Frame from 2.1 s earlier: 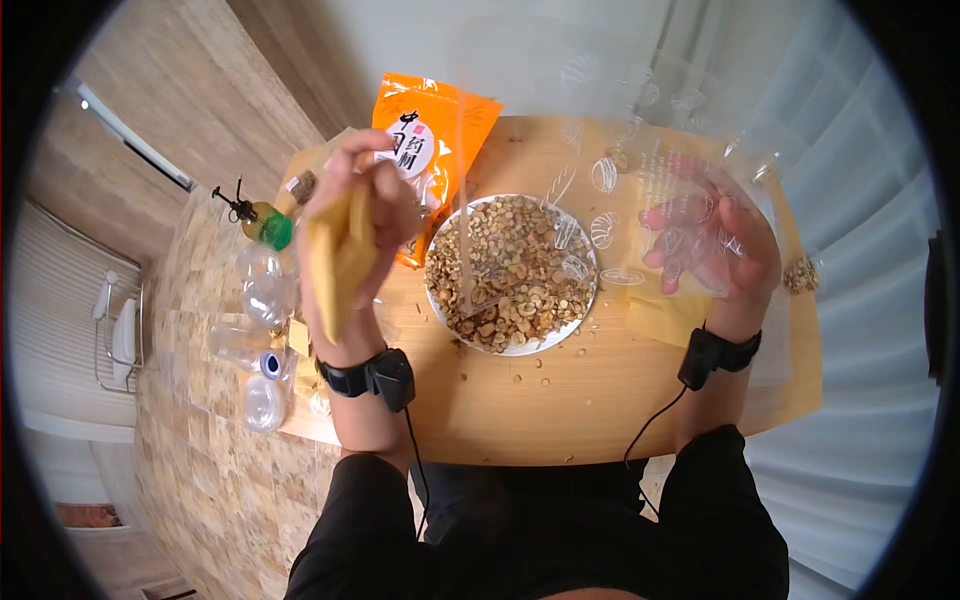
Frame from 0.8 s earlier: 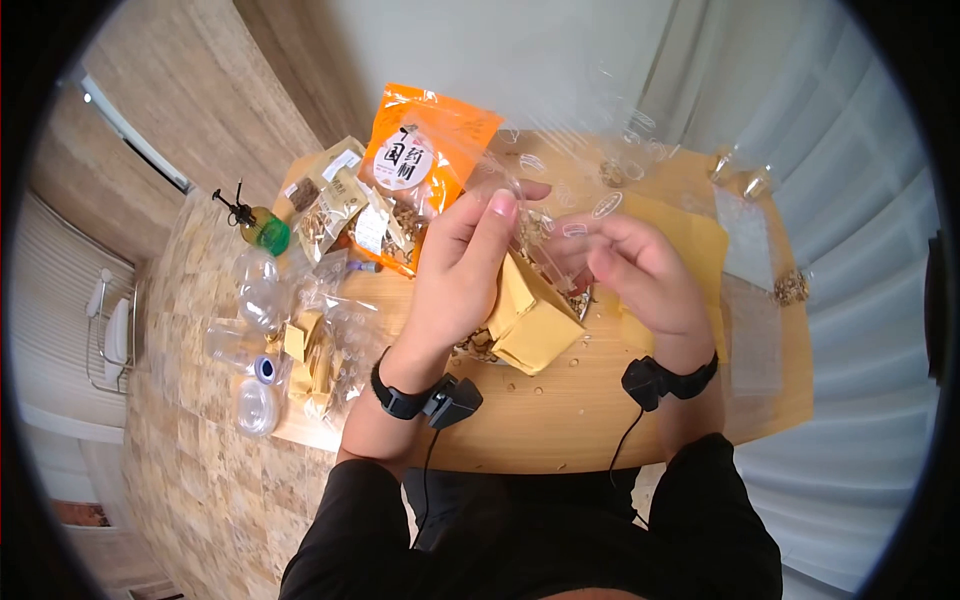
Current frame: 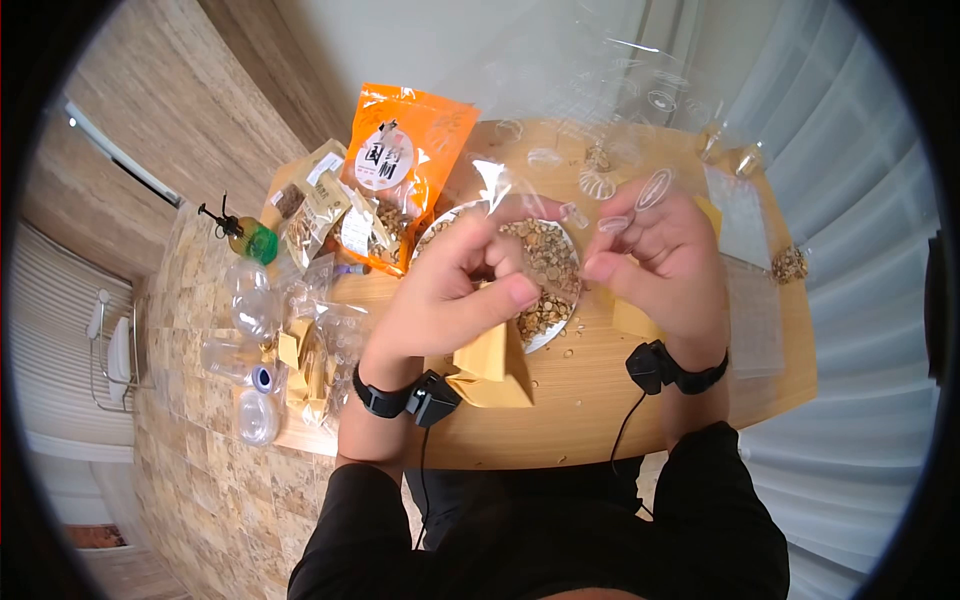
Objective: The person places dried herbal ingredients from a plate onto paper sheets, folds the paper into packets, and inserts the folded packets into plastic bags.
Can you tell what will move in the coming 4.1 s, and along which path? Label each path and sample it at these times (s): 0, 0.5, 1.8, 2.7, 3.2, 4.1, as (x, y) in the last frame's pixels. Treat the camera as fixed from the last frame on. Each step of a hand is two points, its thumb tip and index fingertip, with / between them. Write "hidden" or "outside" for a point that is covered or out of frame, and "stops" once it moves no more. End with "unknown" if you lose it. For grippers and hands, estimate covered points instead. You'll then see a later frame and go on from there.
yellow paper packet / sheet: (489, 364) (500, 352) (441, 328) (466, 273) (509, 227) (503, 194)
clear printed plastic bag: (585, 150) (554, 168) (757, 338) (744, 331) stops
left hand: (535, 287)/(547, 210) (506, 215)/(541, 240) (437, 210)/(425, 253) (439, 207)/(447, 186) (473, 230)/(456, 187) (436, 190)/(430, 188)
right hand: (598, 255)/(608, 214) (565, 275)/(557, 271) (795, 364)/(799, 376) (482, 301)/(474, 233) (559, 223)/(543, 176) (568, 171)/(542, 162)

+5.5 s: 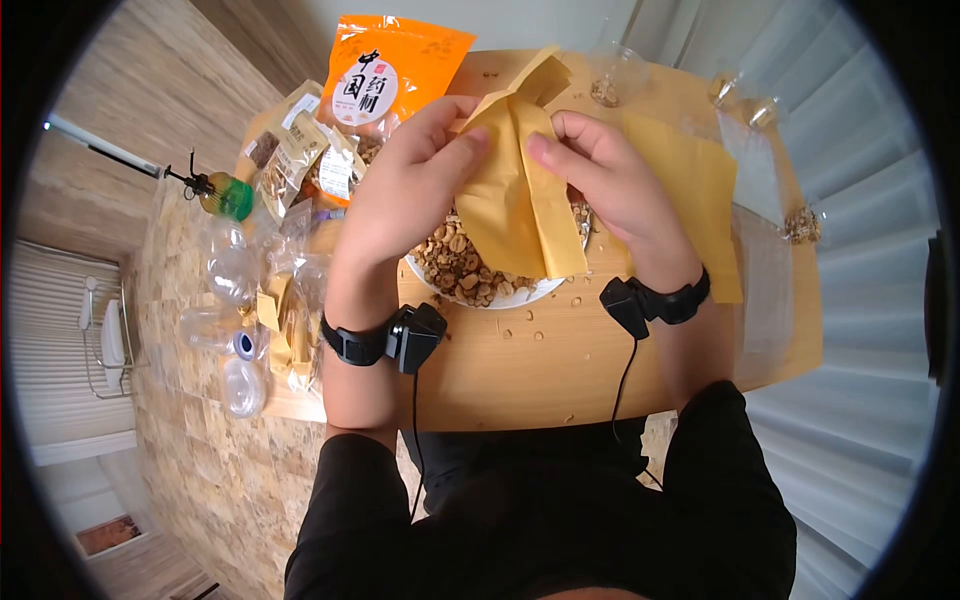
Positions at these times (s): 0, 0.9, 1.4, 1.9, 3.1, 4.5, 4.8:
yellow paper packet / sheet: (518, 177) (521, 146) (507, 116) (509, 106) (744, 128) (733, 223) (684, 232)
left hand: (481, 129)/(499, 122) (402, 107)/(427, 102) (392, 114)/(393, 118) (408, 121)/(402, 125) (272, 94)/(310, 123) (252, 113)/(294, 143) (269, 109)/(306, 136)
right hand: (538, 133)/(532, 150) (644, 90)/(602, 85) (621, 91)/(609, 86) (607, 106)/(601, 98) (795, 120)/(785, 93) (762, 241)/(764, 205) (703, 294)/(701, 266)

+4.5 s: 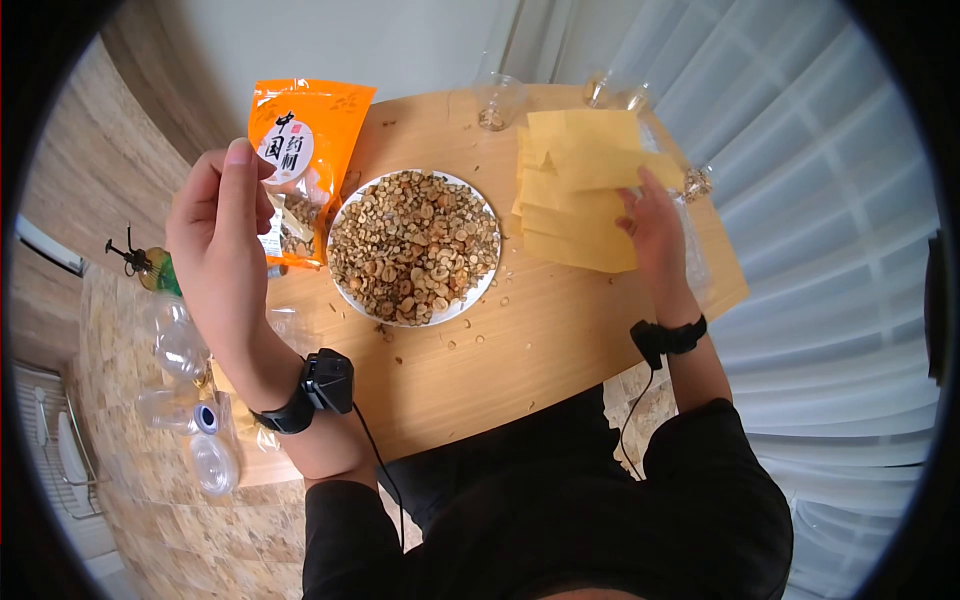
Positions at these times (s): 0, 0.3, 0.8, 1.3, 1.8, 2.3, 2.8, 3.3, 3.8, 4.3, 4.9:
yellow paper packet / sheet: (597, 157) (571, 186) (574, 191) (552, 196) (562, 188) stops
yellow paper packet / sheet: (228, 371) (228, 371) (228, 371) (228, 371) (228, 371) (228, 371) (229, 368) (223, 360) (534, 183) (530, 162) (521, 157)
clear printed plastic bag: hidden hidden hidden hidden hidden (253, 374) (250, 360) (214, 362) (480, 108) (468, 99) (450, 157)
left hand: (239, 143)/(267, 173) (251, 141)/(275, 168) (266, 141)/(288, 165) (291, 144)/(298, 167) (321, 157)/(319, 163) (430, 298)/(422, 296) (267, 384)/(235, 372) (199, 386)/(196, 377) (506, 198)/(527, 166) (400, 122)/(343, 85) (328, 133)/(322, 108)
right hand: (648, 196)/(644, 169) (612, 258)/(605, 237) (565, 179)/(565, 153) (563, 222)/(535, 156) (566, 188)/(550, 148) (518, 225)/(486, 194) (508, 243)/(489, 231) (493, 335)/(433, 295) (498, 242)/(466, 114) (558, 174)/(528, 113) (545, 148)/(526, 87)

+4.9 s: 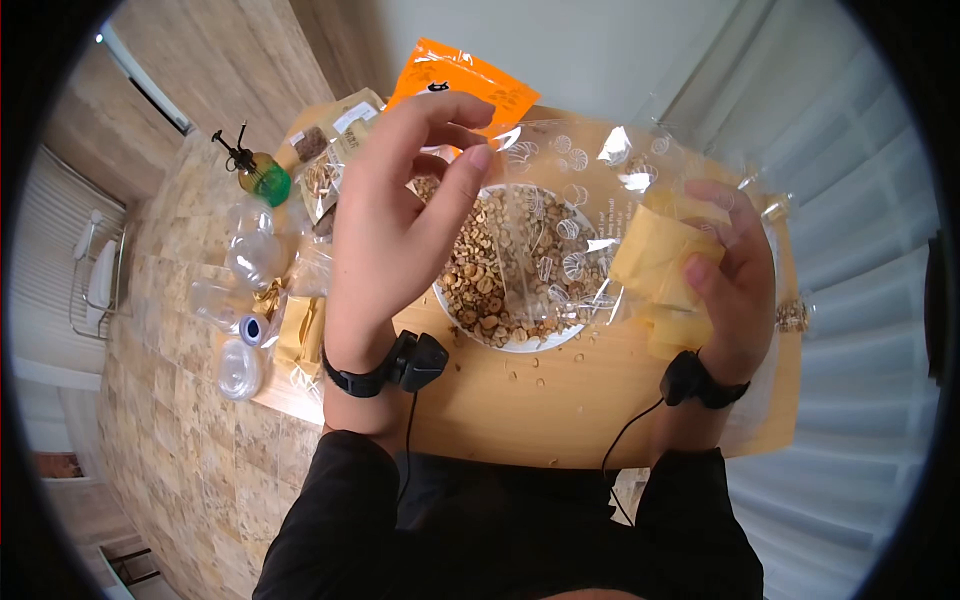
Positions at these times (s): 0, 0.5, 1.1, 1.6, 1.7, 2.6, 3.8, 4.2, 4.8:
yellow paper packet / sheet: (665, 258) (676, 235) (677, 225) (696, 216) (698, 207) (662, 231) (486, 292) (510, 313) (493, 283)
clear printed plastic bag: (600, 232) (600, 230) (618, 181) (625, 192) (621, 172) (628, 208) (662, 199) (660, 212) (619, 186)
left hand: (487, 153)/(489, 121) (468, 138)/(475, 131) (530, 163)/(470, 106) (478, 150)/(460, 113) (455, 132)/(444, 110) (565, 223)/(583, 193) (523, 179)/(524, 205) (565, 229)/(546, 247) (518, 167)/(528, 192)
right hand: (691, 262)/(698, 187) (704, 228)/(695, 176) (706, 225)/(729, 175) (720, 213)/(729, 168) (718, 210)/(730, 168) (679, 235)/(688, 188) (741, 216)/(733, 184) (762, 230)/(717, 179) (612, 272)/(605, 274)

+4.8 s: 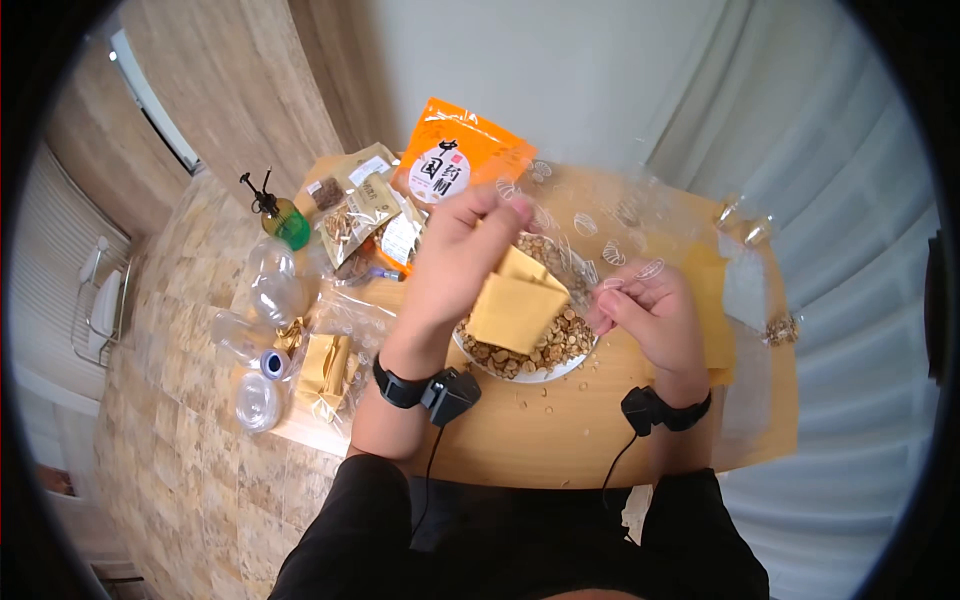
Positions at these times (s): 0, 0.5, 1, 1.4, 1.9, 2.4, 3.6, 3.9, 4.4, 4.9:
yellow paper packet / sheet: (518, 303) (475, 307) (517, 315) (507, 314) (504, 304) (562, 239) (574, 223) (588, 233) (591, 236) (582, 230)
clear printed plastic bag: (607, 225) (767, 307) (748, 402) (750, 389) stops
left hand: (531, 215)/(538, 235) (480, 196)/(491, 211) (537, 230)/(525, 243) (524, 227)/(508, 241) (509, 213)/(490, 229) (560, 280)/(554, 193) (535, 225)/(516, 221) (550, 243)/(531, 231) (559, 252)/(540, 247) (530, 222)/(518, 219)
right hand: (607, 295)/(602, 297) (793, 352)/(789, 347) (780, 413)/(780, 413) (781, 391)/(798, 365) (489, 346)/(526, 246) (587, 260)/(577, 215) (631, 217)/(598, 212) (632, 216)/(608, 217) (615, 232)/(599, 207) (627, 226)/(597, 215)

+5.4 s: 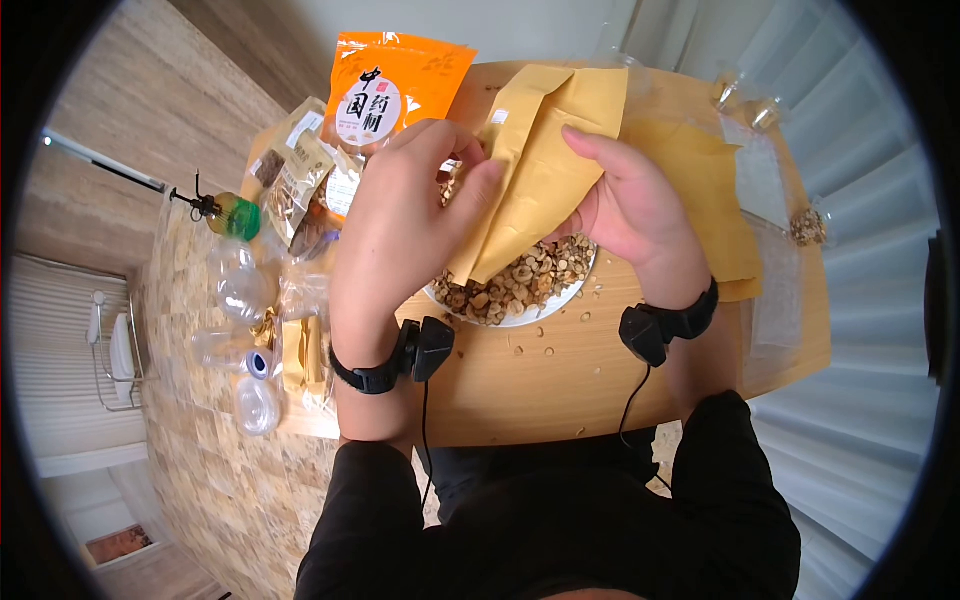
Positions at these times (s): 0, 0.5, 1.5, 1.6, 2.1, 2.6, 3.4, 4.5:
yellow paper packet / sheet: (537, 168) (534, 182) (516, 170) (519, 166) (523, 157) (513, 129) (591, 146) (702, 208)
small portion of dried herb slices: hidden hidden hidden (495, 146) (518, 149) hidden hidden hidden
left hand: (496, 168)/(473, 158) (502, 178)/(471, 172) (427, 128)/(418, 141) (417, 123)/(413, 139) (381, 121)/(377, 140) (411, 130)/(394, 148) (323, 103)/(345, 131) (309, 139)/(327, 148)
right hand: (577, 129)/(525, 129) (565, 139)/(515, 147) (595, 122)/(554, 116) (602, 117)/(566, 114) (669, 124)/(630, 108) (609, 118)/(596, 114) (789, 115)/(785, 70) (749, 288)/(750, 271)

